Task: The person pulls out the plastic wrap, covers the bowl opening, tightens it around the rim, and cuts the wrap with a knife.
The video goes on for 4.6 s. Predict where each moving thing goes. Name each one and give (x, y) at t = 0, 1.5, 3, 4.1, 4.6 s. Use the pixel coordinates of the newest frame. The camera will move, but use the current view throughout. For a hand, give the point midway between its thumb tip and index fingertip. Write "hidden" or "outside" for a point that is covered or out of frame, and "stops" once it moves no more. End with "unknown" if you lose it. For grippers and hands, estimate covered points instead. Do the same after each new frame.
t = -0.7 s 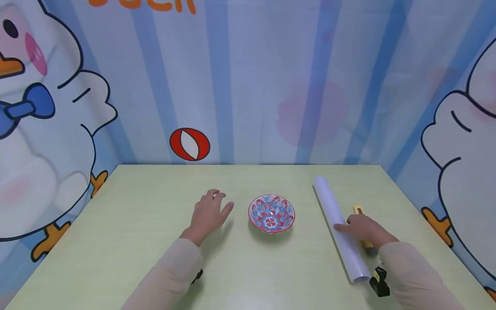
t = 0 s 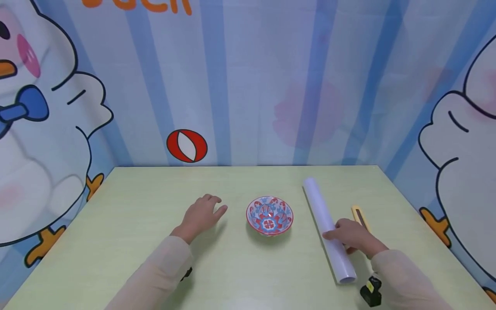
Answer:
roll of plastic wrap: (328, 228) (281, 197) (271, 195) stops
left hand: (225, 201) (249, 190) (241, 184) (239, 187) (234, 192)
right hand: (323, 228) (284, 194) (292, 193) (296, 190) (299, 188)

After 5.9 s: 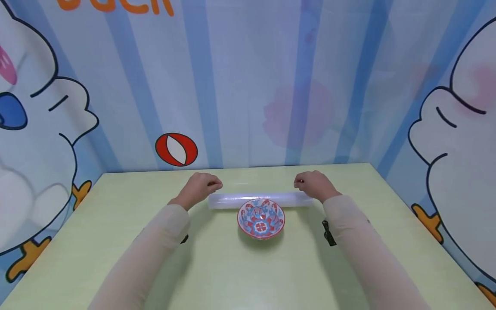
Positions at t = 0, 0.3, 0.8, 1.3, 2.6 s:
left hand: (224, 186) (224, 185) (220, 177) (220, 172) (216, 158)
right hand: (291, 184) (292, 182) (291, 175) (293, 170) (295, 157)

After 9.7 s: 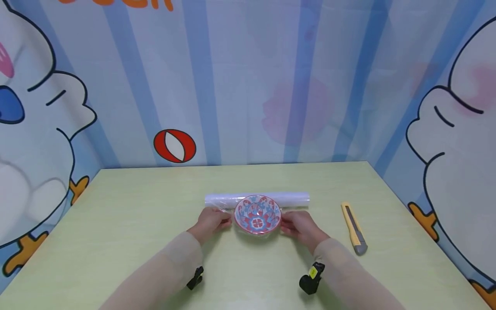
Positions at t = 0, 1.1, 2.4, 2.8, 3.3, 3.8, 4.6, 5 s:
red and blue patterned bowl: (257, 214) (258, 215) (258, 215) (258, 215) (258, 215) (254, 215) (248, 214) (246, 215)
left hand: (232, 211) (237, 210) (241, 217) (251, 218) (251, 217) (248, 215) (236, 215) (234, 215)
right hand: (276, 211) (275, 209) (276, 212) (299, 196) (290, 195) (291, 197) (291, 205) (292, 210)

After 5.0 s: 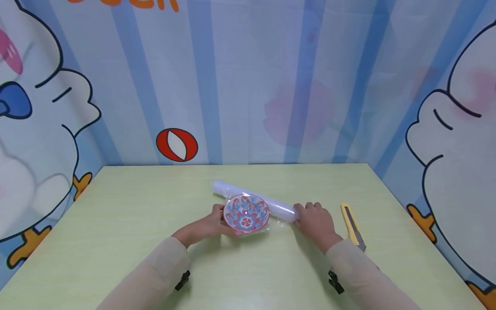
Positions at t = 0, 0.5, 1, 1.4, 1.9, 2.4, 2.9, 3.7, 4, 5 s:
roll of plastic wrap: (261, 199) (262, 203) (265, 209) (267, 214) (267, 217) (267, 220) (268, 221) (267, 221) (268, 221) (277, 226)
left hand: (235, 214) (233, 213) (224, 210) (223, 209) (225, 209) (232, 210) stops
right hand: (291, 210) (291, 217) (287, 229) (283, 238) (285, 244) (281, 245) (277, 247) (266, 211) (266, 212) (277, 214)

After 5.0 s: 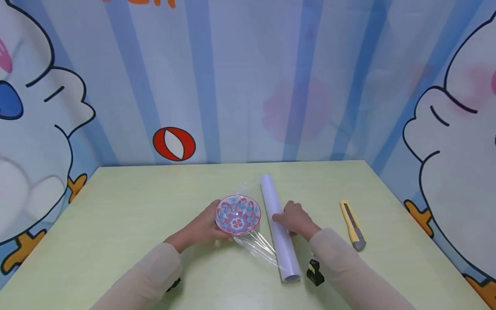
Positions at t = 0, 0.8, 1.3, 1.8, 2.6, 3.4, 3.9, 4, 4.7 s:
roll of plastic wrap: (278, 225) (274, 226) (278, 227) (286, 229) stops
yellow and gray utility knife: (353, 225) (353, 225) (353, 225) (353, 225) (353, 225) (353, 225) (351, 223) (351, 223) (341, 215)

